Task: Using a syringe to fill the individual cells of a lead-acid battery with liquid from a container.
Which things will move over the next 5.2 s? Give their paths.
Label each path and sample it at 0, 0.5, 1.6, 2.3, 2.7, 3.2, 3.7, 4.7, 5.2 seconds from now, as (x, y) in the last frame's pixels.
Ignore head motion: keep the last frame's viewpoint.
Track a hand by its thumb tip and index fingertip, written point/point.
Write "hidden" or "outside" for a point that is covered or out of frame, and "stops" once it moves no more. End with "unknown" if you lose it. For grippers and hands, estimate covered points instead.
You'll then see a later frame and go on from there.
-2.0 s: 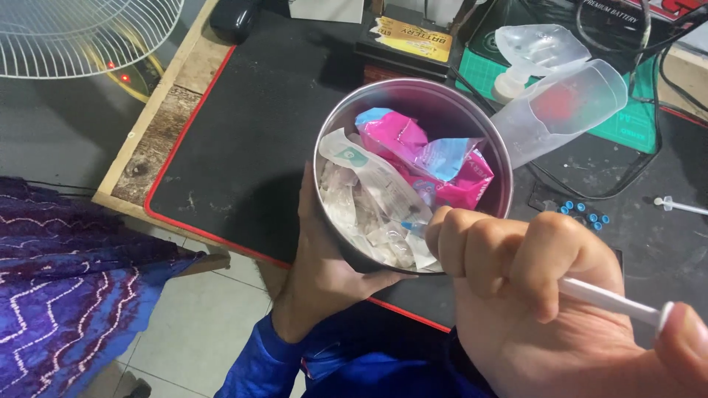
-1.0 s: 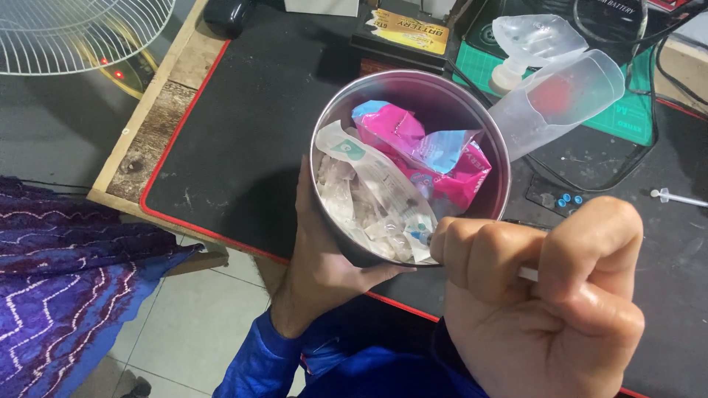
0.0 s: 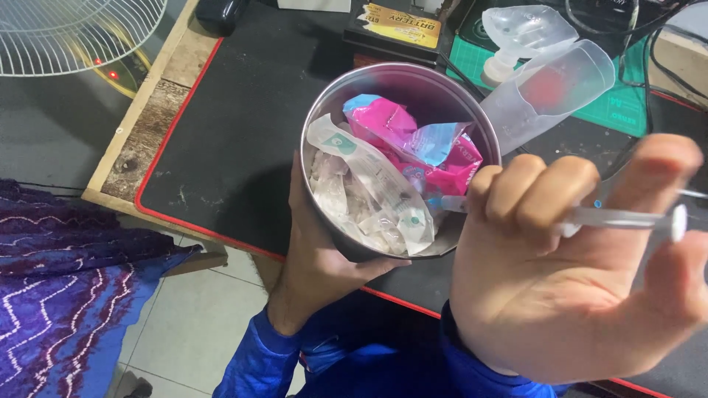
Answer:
round metal can with wrappers inside: (399, 164) (398, 159) (404, 159) (407, 157) (407, 157) (404, 158) (404, 161) (405, 153) (382, 154)
large syringe with blue needle hub: (559, 216) (517, 199) (560, 215) (529, 202) (547, 206) (564, 195) (525, 194) (589, 211) outside
left hand: (407, 264)/(300, 151) (406, 263)/(297, 152) (409, 265)/(303, 149) (409, 264)/(304, 149) (410, 263)/(304, 147) (409, 263)/(304, 145) (411, 261)/(303, 143) (415, 253)/(310, 141) (363, 230)/(355, 270)
right hand: (688, 245)/(634, 176) (591, 213)/(568, 151) (686, 245)/(617, 161) (611, 217)/(564, 173) (627, 226)/(605, 204) (686, 215)/(610, 157) (599, 207)/(599, 183) (695, 236)/(658, 213) outside

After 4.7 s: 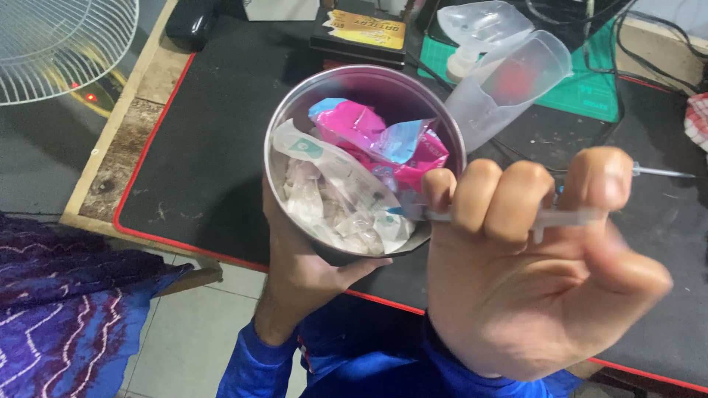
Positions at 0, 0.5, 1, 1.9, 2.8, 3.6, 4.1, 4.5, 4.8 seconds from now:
large syringe with blue needle hub: (514, 218) outside outside (631, 234) (647, 232) (633, 234) (646, 231) (639, 233) (629, 237)
left hand: (385, 262)/(271, 159) (337, 242)/(331, 283) (509, 331)/(511, 345) (548, 296)/(538, 274) (550, 277)/(548, 253) (553, 275)/(559, 252) (557, 276)/(568, 249) (571, 269)/(580, 246) (576, 273)/(596, 256)
right hand: (607, 239)/(577, 216) outside outside (662, 252)/(635, 240) (701, 248)/(648, 228) (657, 241)/(617, 245) (677, 235)/(633, 233) (670, 242)/(623, 241) (666, 243)/(617, 235)

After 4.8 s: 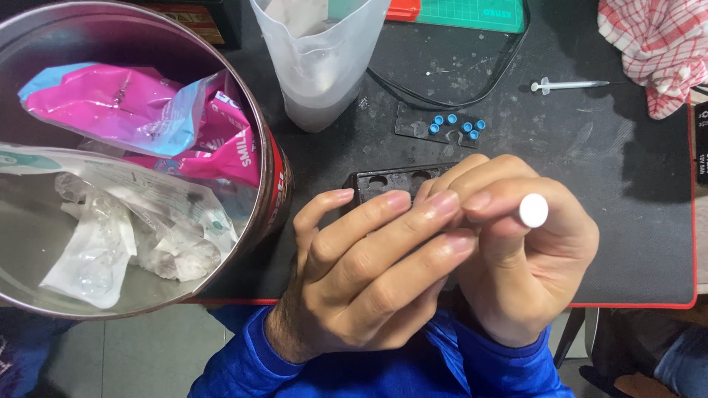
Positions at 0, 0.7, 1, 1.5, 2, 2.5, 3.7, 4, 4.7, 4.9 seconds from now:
large syringe with blue needle hub: (487, 210) (490, 214) (478, 207) (465, 214) (466, 209) (464, 208) (479, 207) (477, 204) (477, 205) (486, 203)
left hand: (438, 261)/(456, 238) (431, 268)/(460, 244) (429, 267)/(462, 244) (432, 257)/(452, 237) (462, 238)/(482, 222) (443, 244)/(480, 217) (457, 272)/(474, 219) (457, 254)/(472, 224) (458, 247)/(478, 222) (455, 240)/(479, 220)
right hand: (516, 224)/(473, 210) (522, 224)/(475, 208) (501, 220)/(459, 208) (475, 219)/(442, 184) (501, 209)/(471, 173) (483, 189)/(477, 193) (553, 208)/(555, 145) (526, 203)/(542, 132) (491, 186)/(500, 188) (500, 180)/(504, 182)

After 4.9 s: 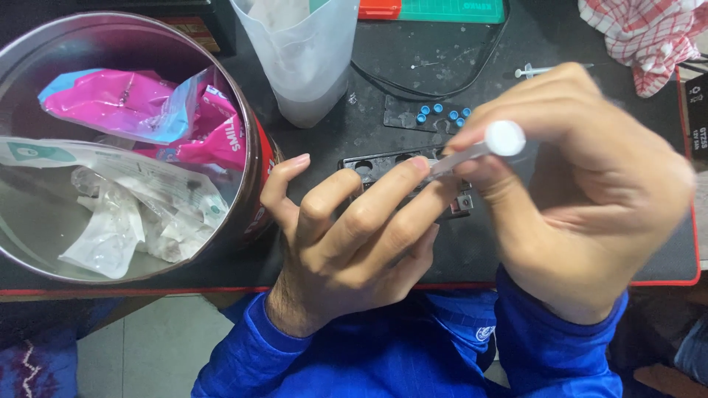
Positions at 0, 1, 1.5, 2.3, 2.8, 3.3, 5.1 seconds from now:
round metal can with wrappers inside: (117, 149) (117, 149) (117, 149) (121, 150) (126, 157) (129, 158) (155, 150)
large syringe with blue needle hub: (445, 165) (447, 161) (446, 162) (453, 162) (450, 166) (454, 167) (316, 178)
left hand: (424, 204)/(444, 184) (433, 216)/(440, 184) (429, 215)/(439, 183) (263, 249)/(76, 277) (259, 245)/(136, 202) (262, 246)/(144, 204) (268, 235)/(47, 232)
right hand: (448, 138)/(456, 142) (437, 161)/(451, 138) (439, 144)/(443, 151) (509, 187)/(484, 144) (427, 174)/(448, 153) (424, 170)/(426, 164) (408, 271)/(447, 255)

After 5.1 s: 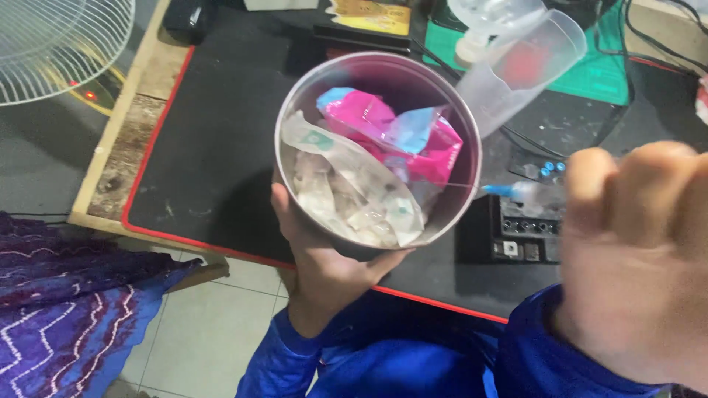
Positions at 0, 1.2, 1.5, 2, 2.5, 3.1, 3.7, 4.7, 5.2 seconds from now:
round metal can with wrappers inside: (378, 154) (379, 150) (382, 149) (375, 150) (366, 155) (367, 156) (370, 154) (369, 149) (359, 152)
large syringe with blue needle hub: (586, 201) (513, 242) (576, 231) (519, 230) (440, 228) (459, 199) (525, 201) (601, 195) outside
left hand: (406, 241)/(275, 197) (408, 234)/(276, 183) (407, 237)/(282, 189) (403, 236)/(275, 186) (409, 235)/(266, 190) (406, 236)/(266, 188) (406, 237)/(269, 186) (357, 227)/(302, 171) (426, 298)/(364, 343)
right hand: outside (579, 257)/(532, 275) unknown

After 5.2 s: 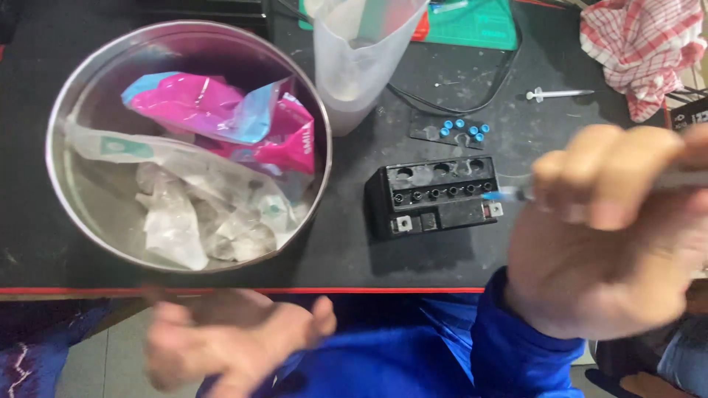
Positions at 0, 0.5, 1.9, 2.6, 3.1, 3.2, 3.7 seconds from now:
large syringe with blue needle hub: (619, 186) (525, 179) (469, 175) (457, 179) (460, 177) (459, 178) (459, 183)
left hand: (322, 299)/(214, 390) (418, 245)/(395, 209) (421, 185)/(408, 153) (421, 188)/(415, 169) (427, 187)/(435, 175) stops
right hand: (682, 200)/(647, 205) (569, 180)/(518, 173) (498, 175)/(457, 179) (493, 170)/(446, 167) (483, 170)/(456, 140) (481, 171)/(461, 137) (483, 170)/(465, 166)

